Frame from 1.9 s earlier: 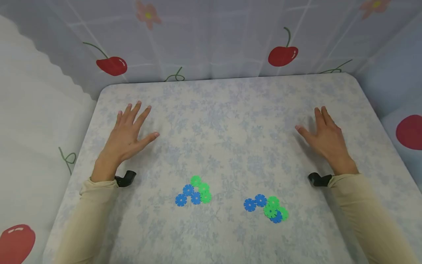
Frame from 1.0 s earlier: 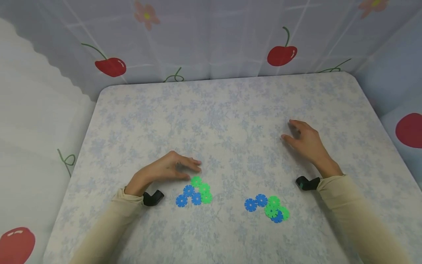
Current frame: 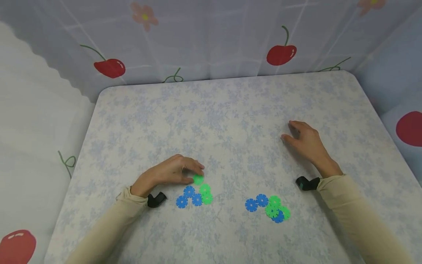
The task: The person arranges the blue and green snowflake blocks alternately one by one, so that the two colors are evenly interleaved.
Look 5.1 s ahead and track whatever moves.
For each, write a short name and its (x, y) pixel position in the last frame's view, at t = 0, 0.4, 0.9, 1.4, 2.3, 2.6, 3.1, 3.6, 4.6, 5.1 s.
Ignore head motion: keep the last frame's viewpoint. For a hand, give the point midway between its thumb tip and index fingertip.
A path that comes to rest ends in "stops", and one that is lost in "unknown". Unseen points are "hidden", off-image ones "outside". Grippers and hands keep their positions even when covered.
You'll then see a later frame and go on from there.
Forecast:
green snowflake block: (198, 180) (196, 172) (184, 143) (185, 133) (192, 130) stops
blue snowflake block: (189, 192) (189, 192) (189, 192) (189, 192) (187, 195) (187, 196) (186, 197) (188, 198) (197, 141) (202, 131)
left hand: (200, 178) (198, 172) (185, 143) (187, 132) (193, 129) stops
right hand: (288, 128) (288, 128) (255, 142) (203, 177) (187, 196) (187, 197) (186, 197) (187, 199) (196, 141) (201, 131)

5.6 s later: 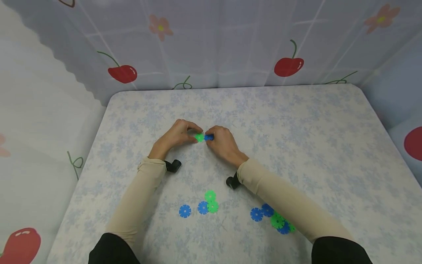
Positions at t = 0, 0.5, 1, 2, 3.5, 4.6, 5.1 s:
green snowflake block: (213, 208) (213, 208) (213, 208) (213, 208) (213, 208) (211, 202) (213, 168)
left hand: (202, 137) (202, 136) (202, 136) (203, 137) (212, 139) stops
right hand: (209, 137) (209, 138) (208, 137) (210, 164) (213, 210) (211, 203) (213, 168)

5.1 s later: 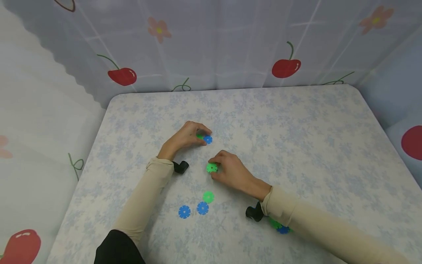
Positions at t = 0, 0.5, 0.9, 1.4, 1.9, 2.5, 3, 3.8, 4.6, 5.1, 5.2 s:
green snowflake block: (212, 168) (214, 149) (216, 143) stops
left hand: (211, 139) (211, 139) (210, 139) (211, 139) (211, 139) (211, 139) (211, 140) (214, 139) (221, 141) stops
right hand: (212, 168) (214, 149) (216, 143) (217, 141) (216, 140) (216, 140) (217, 144) (188, 207) (183, 215) stops

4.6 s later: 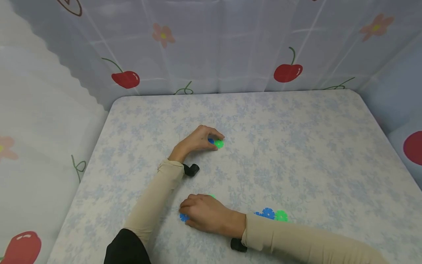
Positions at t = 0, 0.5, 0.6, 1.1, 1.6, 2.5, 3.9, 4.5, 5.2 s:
blue snowflake block: (183, 217) (182, 219) (182, 219) (183, 217) (193, 197) (221, 157) (229, 145) stops
right hand: (185, 218) (183, 218) (183, 218) (185, 216) (194, 198) (220, 158) (228, 145) (228, 145) (229, 148)

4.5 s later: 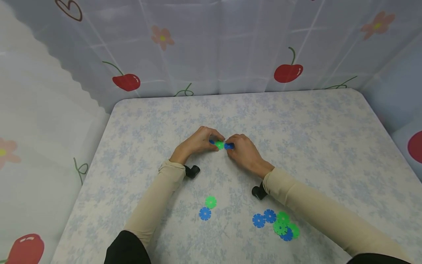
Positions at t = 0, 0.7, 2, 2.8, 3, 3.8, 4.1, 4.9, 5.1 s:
green snowflake block: (211, 202) (211, 202) (211, 204) (214, 207) (215, 207) (223, 176) (229, 162) (239, 148) (240, 148)
left hand: (223, 145) (223, 145) (232, 147) stops
right hand: (228, 146) (229, 149) (212, 206) (213, 209) (215, 208) (223, 176) (229, 163) (240, 149) (239, 148)

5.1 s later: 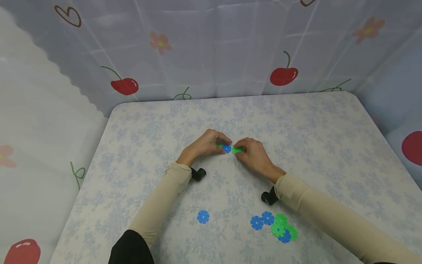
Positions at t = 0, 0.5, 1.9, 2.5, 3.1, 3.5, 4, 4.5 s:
blue snowflake block: (203, 217) (203, 217) (203, 217) (201, 219) (200, 222) (201, 223) (203, 225) (223, 192)
right hand: (237, 151) (236, 150) (216, 192) (202, 220) (201, 223) (202, 222) (205, 222) (223, 193)

